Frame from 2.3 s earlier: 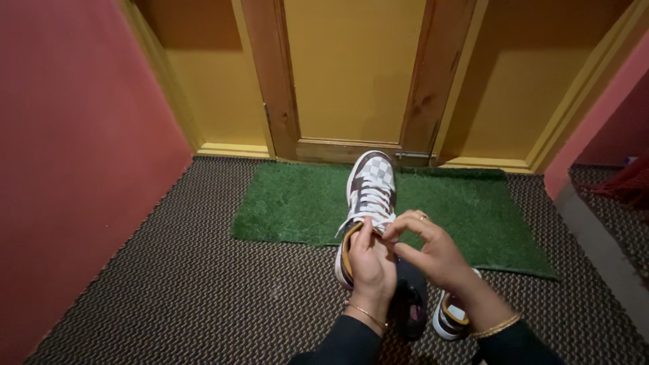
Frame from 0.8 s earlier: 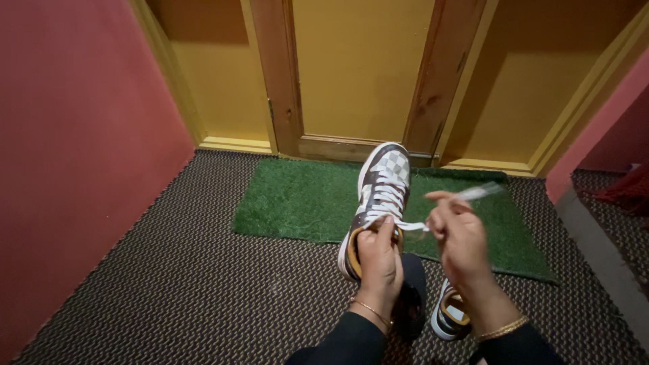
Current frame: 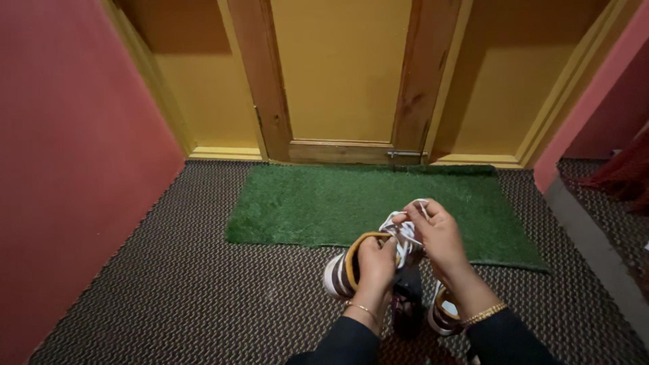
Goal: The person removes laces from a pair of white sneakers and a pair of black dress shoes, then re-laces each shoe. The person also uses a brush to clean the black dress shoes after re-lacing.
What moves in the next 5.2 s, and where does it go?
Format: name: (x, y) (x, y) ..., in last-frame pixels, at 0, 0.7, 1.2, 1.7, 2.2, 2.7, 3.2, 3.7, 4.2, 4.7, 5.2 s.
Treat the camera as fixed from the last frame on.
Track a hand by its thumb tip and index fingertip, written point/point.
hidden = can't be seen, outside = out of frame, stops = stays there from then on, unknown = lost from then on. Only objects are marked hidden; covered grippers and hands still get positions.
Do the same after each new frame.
white and brown checkered sneaker: (373, 255) (435, 246) (441, 251) (398, 237) (367, 224) (383, 220) (370, 223) (358, 217) (388, 235) (394, 246) (407, 250)
left hand: (396, 238)/(399, 238) (400, 240)/(400, 213) (403, 227)/(405, 218) (363, 221)/(376, 214) (344, 215)/(342, 211) (370, 220)/(360, 213) (330, 214)/(349, 211) (320, 216)/(340, 212) (363, 218)/(385, 207) (378, 225)/(396, 214) (391, 231)/(402, 231)
right hand: (412, 207)/(407, 210) (400, 217)/(394, 223) (400, 220)/(397, 220) (400, 245)/(412, 255) (393, 241)/(385, 250) (395, 233)/(379, 232) (396, 232)/(393, 244) (400, 228)/(404, 248) (414, 219)/(400, 213) (421, 216)/(414, 203) (415, 231)/(424, 247)

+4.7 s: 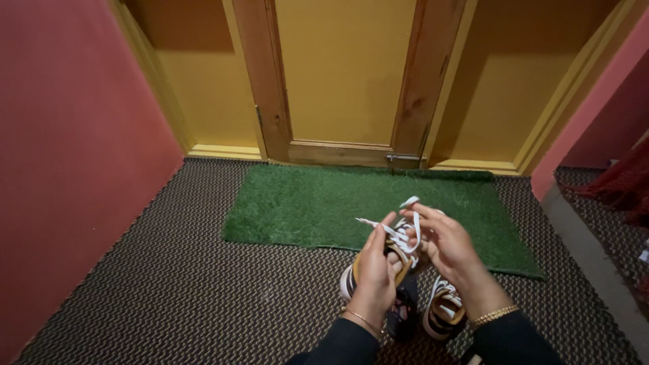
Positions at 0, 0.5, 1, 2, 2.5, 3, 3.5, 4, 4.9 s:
white and brown checkered sneaker: (393, 249) (406, 254) (399, 247) (397, 247) (395, 253) (394, 248) (404, 253) (396, 232) (400, 256)
left hand: (377, 228)/(396, 217) (390, 234)/(401, 234) (384, 231)/(397, 226) (383, 232)/(397, 227) (385, 228)/(390, 231) (377, 231)/(387, 232) (387, 227)/(396, 225) (365, 227)/(372, 224) (399, 234)/(395, 233)
right hand: (421, 220)/(414, 207) (415, 234)/(424, 251) (426, 216)/(425, 218) (397, 238)/(396, 228) (403, 228)/(403, 229) (406, 241)/(410, 235) (402, 231)/(407, 220) (411, 239)/(410, 236) (428, 206)/(417, 222)

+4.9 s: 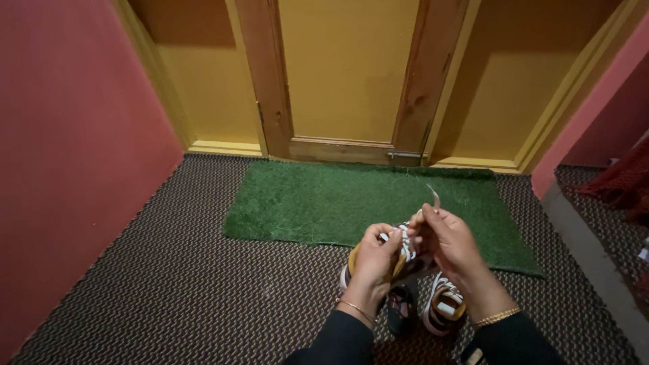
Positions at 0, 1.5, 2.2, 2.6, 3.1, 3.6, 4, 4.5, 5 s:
white and brown checkered sneaker: (399, 252) (396, 233) (393, 237) (391, 241) (388, 241) (396, 241) (395, 241) (385, 244) (385, 234)
left hand: (397, 231)/(393, 229) (398, 223)/(397, 213) (380, 223)/(381, 224) (378, 227)/(377, 225) (370, 227)/(373, 226) (389, 223)/(388, 224) (387, 223)/(389, 221) (379, 225)/(382, 225) (366, 227)/(371, 225)
right hand: (427, 203)/(416, 219) (412, 214)/(404, 216) (392, 237)/(392, 231) (385, 242)/(391, 233) (384, 238)/(389, 233) (398, 222)/(396, 223) (399, 222)/(397, 222) (385, 240)/(389, 229) (383, 243)/(386, 233)

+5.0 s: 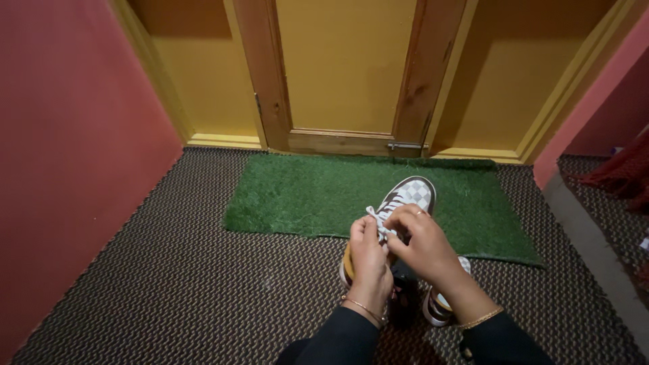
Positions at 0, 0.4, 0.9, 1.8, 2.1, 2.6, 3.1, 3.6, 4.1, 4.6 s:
white and brown checkered sneaker: (388, 226) (392, 222) (394, 231) (393, 230) (390, 246) (395, 232) (398, 230) (406, 237) (389, 217) (381, 215)
left hand: (368, 219)/(374, 218) (375, 213)/(378, 210) (384, 216)/(388, 214) (384, 223)/(387, 207) (397, 220)/(401, 222) (400, 221)/(402, 225) (388, 218)/(390, 214) (395, 216)/(402, 212) (363, 210)/(367, 209) (367, 211)/(349, 202)
right hand: (386, 235)/(389, 225) (397, 222)/(403, 220) (415, 204)/(420, 206) (405, 220)/(400, 222) (406, 223)/(409, 221) (410, 216)/(414, 218) (409, 223)/(417, 221) (404, 219)/(409, 209) (398, 235)/(402, 229) (423, 209)/(416, 221)

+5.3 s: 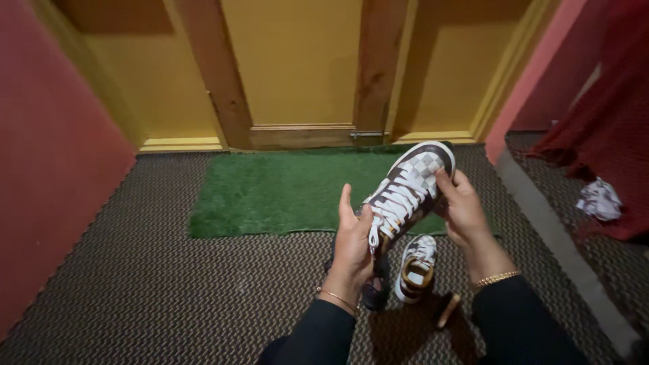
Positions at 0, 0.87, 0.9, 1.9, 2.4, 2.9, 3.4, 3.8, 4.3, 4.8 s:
white and brown checkered sneaker: (398, 203) (502, 227) (504, 229) (466, 259) (450, 275) (454, 278) (462, 278) (595, 280) outside hidden
white and brown checkered sneaker: (417, 268) (417, 268) (417, 268) (417, 268) (417, 268) (419, 274) (423, 269) (538, 255) outside outside
left hand: (367, 205)/(350, 185) (462, 244)/(470, 235) (465, 250)/(473, 239) (463, 262)/(475, 258) (444, 281)/(452, 282) (427, 295)/(420, 294) (427, 293)/(426, 294) (542, 300)/(543, 292) outside outside
right hand: (442, 171)/(433, 171) (558, 193)/(542, 180) (561, 193)/(546, 180) (474, 263)/(482, 242) (457, 274)/(456, 284) (448, 292)/(453, 290) (465, 301)/(460, 293) (567, 317)/(579, 296) outside unknown

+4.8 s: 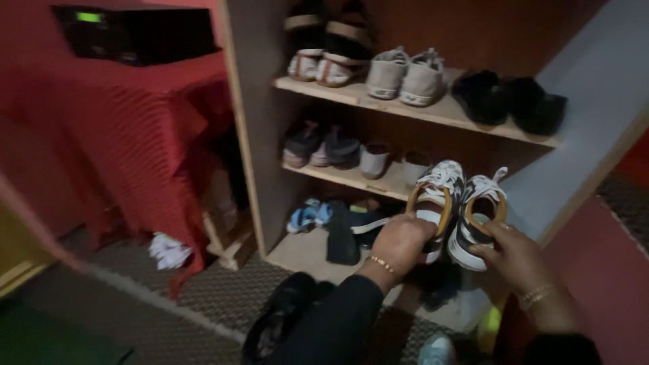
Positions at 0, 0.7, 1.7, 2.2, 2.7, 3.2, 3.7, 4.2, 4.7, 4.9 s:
white and brown checkered sneaker: (480, 218) (484, 174) (471, 168) (469, 167) (471, 167) stops
white and brown checkered sneaker: (434, 205) (454, 160) (435, 159) (431, 157) (435, 158) (445, 161) stops
light grey slip-on shoe: (417, 165) (417, 165) (417, 165) (417, 165) (417, 165) (417, 165) (411, 161) (406, 157) stops
light grey slip-on shoe: (375, 158) (375, 158) (375, 158) (375, 158) (375, 158) (375, 158) (375, 158) (376, 153) (381, 149) (382, 146)
left hand: (424, 248)/(430, 237) (446, 175)/(446, 175) (442, 175)/(441, 167) (421, 173)/(430, 162) (440, 171)/(441, 163) (438, 189)/(441, 152) (430, 169)/(418, 144) (405, 175)/(402, 167) (407, 171)/(392, 148) (402, 177)/(382, 146)
right hand: (470, 248)/(476, 229) (491, 188)/(487, 172) (456, 196)/(483, 179) (452, 194)/(481, 168) (472, 186)/(499, 172) (462, 195)/(479, 167) (463, 194)/(481, 166) (464, 194)/(483, 169) (465, 193)/(484, 164) (465, 192)/(489, 160)

